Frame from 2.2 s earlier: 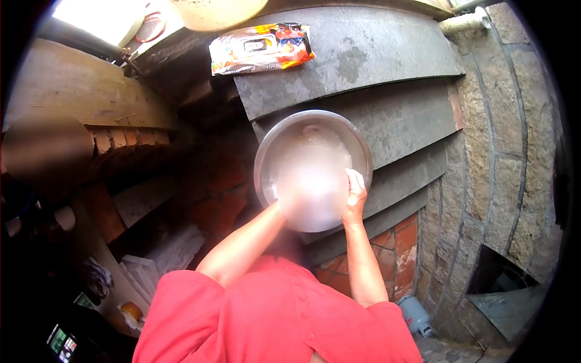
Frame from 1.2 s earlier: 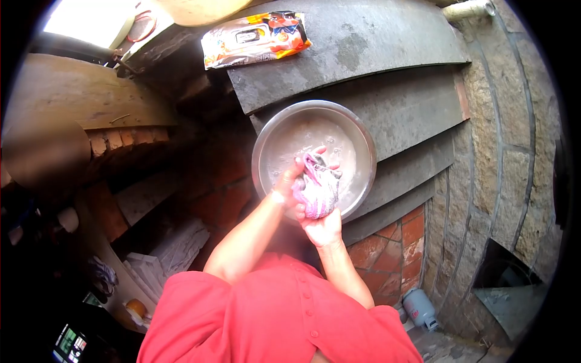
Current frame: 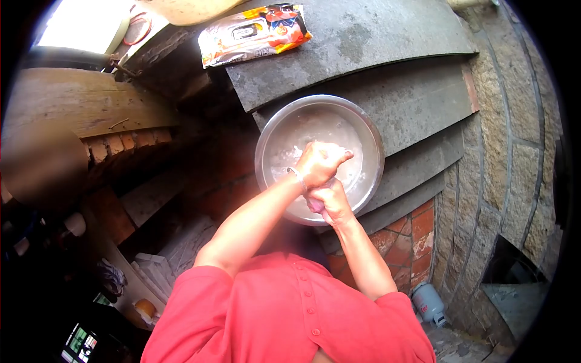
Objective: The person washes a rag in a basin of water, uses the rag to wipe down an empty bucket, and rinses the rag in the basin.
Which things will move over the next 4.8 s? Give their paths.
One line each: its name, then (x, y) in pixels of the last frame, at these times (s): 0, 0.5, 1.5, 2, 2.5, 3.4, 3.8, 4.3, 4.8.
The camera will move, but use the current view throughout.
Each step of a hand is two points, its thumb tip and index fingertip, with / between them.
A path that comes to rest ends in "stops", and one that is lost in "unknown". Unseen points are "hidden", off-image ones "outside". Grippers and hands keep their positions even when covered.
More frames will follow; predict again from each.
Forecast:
pink and grey rag: (317, 197) (310, 183) (312, 155) (328, 173) (326, 171) (301, 163) (294, 162) (289, 158) (276, 151)
orange pack of wet wipes: (253, 34) (253, 34) (253, 34) (253, 34) (253, 34) (258, 34) (261, 34) (257, 35) (88, 44)
left hand: (347, 156)/(341, 161) (329, 152)/(327, 153) (324, 154)/(316, 138) (189, 44)/(190, 38) outside (234, 48)/(223, 19) (233, 51)/(223, 30) (212, 46)/(213, 46) (69, 49)/(71, 41)
right hand: (310, 192)/(310, 187) (303, 180)/(305, 176) (292, 187)/(302, 164) (324, 192)/(333, 184) (308, 173)/(313, 156) (293, 189)/(305, 177) (287, 184)/(300, 173) (282, 179)/(296, 165) (269, 174)/(282, 157)

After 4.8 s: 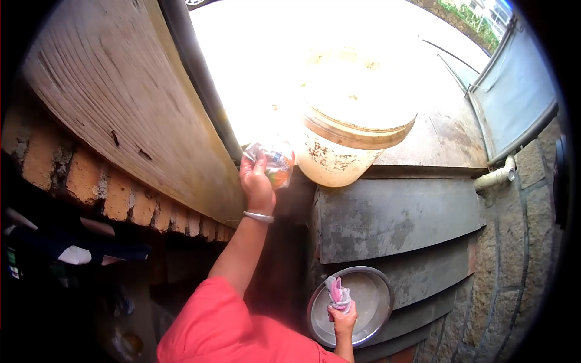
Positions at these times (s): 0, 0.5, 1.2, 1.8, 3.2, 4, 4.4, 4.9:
pink and grey rag: (339, 296) (343, 302) (351, 314) (357, 320) (374, 328) (364, 327) (369, 329) (395, 336)
white plastic bucket: (350, 123) (348, 122) (386, 199) (389, 237) (380, 240) (357, 233) (368, 234) (381, 233)
left hand: (259, 153)/(259, 143) (300, 70)/(292, 84) (363, 178)/(371, 141) (386, 261)/(413, 247) (377, 279)/(388, 264) (358, 287)/(372, 270) (369, 286)/(383, 273) (396, 288)/(411, 271)
right hand: (330, 308)/(340, 300) (333, 313)/(344, 308) (340, 325)/(350, 320) (352, 327)/(366, 317) (381, 333)/(380, 322) (367, 331)/(370, 321) (371, 332)/(374, 322) (395, 341)/(400, 328)

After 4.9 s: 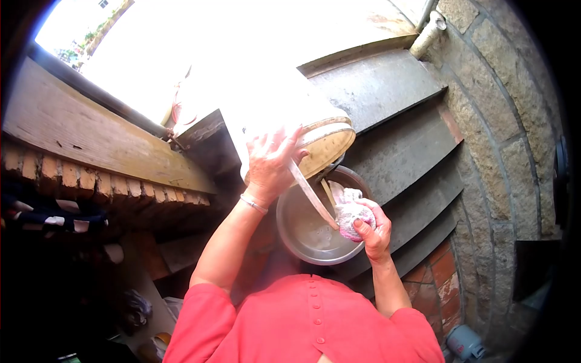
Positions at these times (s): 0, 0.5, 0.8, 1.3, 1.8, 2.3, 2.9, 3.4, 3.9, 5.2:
pink and grey rag: (352, 215) (319, 195) (323, 195) (321, 216) (311, 220) (357, 208) (338, 115) (320, 131) (318, 110) (269, 128)
white plastic bucket: (280, 118) (286, 117) (292, 116) (300, 128) (304, 128) (291, 129) (284, 119) (263, 119) (262, 117) (248, 127)
left hand: (304, 153)/(301, 125) (315, 145)/(306, 117) (316, 140)/(310, 116) (305, 158)/(292, 124) (300, 198)/(308, 211) (242, 178)/(240, 178) (245, 156)/(232, 136) (222, 145)/(225, 127) (229, 145)/(236, 131) (226, 187)/(208, 171)
right hand: (355, 221)/(356, 204) (315, 215)/(317, 206) (313, 188)/(316, 178) (321, 233)/(319, 232) (321, 234)/(318, 234) (359, 197)/(365, 183) (336, 114)/(336, 103) (307, 110)/(304, 109) (315, 92)/(315, 87) (266, 141)/(272, 116)

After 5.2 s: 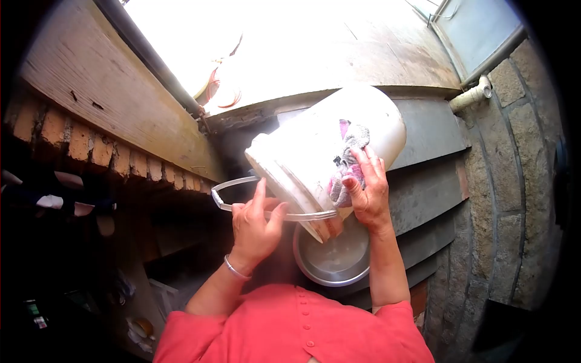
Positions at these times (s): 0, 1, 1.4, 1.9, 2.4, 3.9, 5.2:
pink and grey rag: (350, 163) (279, 149) (267, 146) (277, 125) (364, 132) (358, 145) (278, 155)
white plastic bucket: (327, 154) (327, 153) (317, 146) (334, 149) (336, 154) (323, 147) (304, 163)
left hand: (282, 208)/(264, 184) (289, 178)/(282, 153) (278, 173)/(274, 149) (287, 178)/(280, 156) (283, 160)/(285, 151) (264, 173)/(261, 162) (259, 182)/(259, 178)
right hand: (344, 177)/(355, 152) (288, 163)/(281, 154) (270, 161)/(273, 151) (279, 138)/(282, 120) (354, 148)/(361, 136) (364, 99)/(371, 107) (278, 126)/(275, 117)

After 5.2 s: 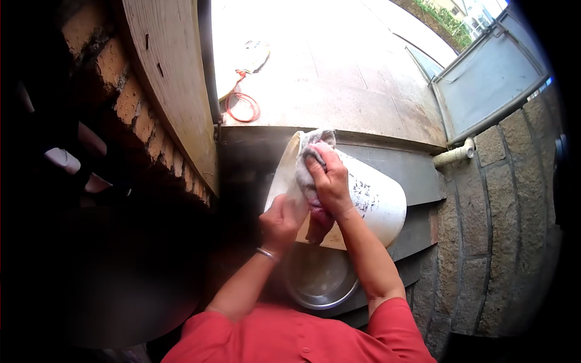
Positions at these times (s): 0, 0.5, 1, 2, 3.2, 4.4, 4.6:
pink and grey rag: (314, 181) (317, 182) (368, 191) (367, 197) (357, 165) (370, 196) (370, 199)
white plastic bucket: (336, 192) (331, 194) (341, 206) (339, 167) (352, 190) (349, 200) (349, 202)
left hand: (290, 202)/(289, 199) (287, 207)/(285, 208) (293, 204)/(292, 207) (320, 191)/(318, 177) (318, 211)/(316, 206) (308, 178)/(309, 174) (269, 161)/(265, 162)
right hand: (321, 157)/(318, 148) (301, 139)/(306, 136) (380, 174)/(384, 178) (376, 178)/(377, 176) (357, 169)/(358, 159) (372, 166)/(376, 161) (373, 167)/(377, 162)

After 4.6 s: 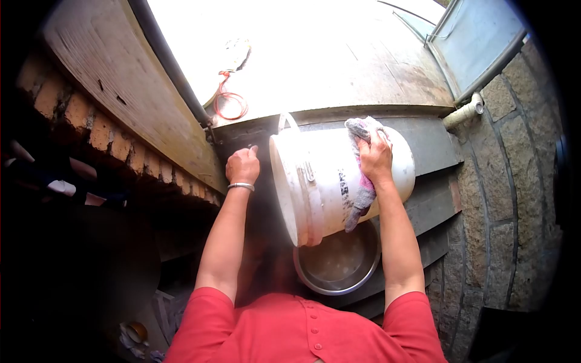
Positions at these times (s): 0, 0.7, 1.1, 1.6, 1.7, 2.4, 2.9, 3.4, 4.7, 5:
pink and grey rag: (363, 172) (359, 168) (413, 205) (405, 245) (401, 248) (349, 257) (347, 254) (336, 247) (335, 250) (335, 245)
white plastic bucket: (340, 180) (336, 180) (334, 177) (322, 179) (320, 173) (315, 157) (323, 130) (343, 104) (313, 109) (313, 109)
left hand: (253, 152)/(251, 154) (289, 153)/(287, 139) (288, 134)/(286, 122) (291, 156)/(298, 149) (291, 149)/(298, 144) (296, 125)/(302, 122) (331, 84)/(328, 86) (383, 115)/(376, 113) (329, 248)/(333, 247) (331, 240)/(331, 238)
right hand: (359, 138)/(364, 131) (360, 151)/(366, 138) (427, 198)/(422, 189) (421, 246)/(419, 232) (418, 248)/(414, 235) (330, 258)/(340, 241) (333, 260)/(336, 252) (331, 258)/(343, 245) (339, 246)/(342, 247) (342, 244)/(342, 242)

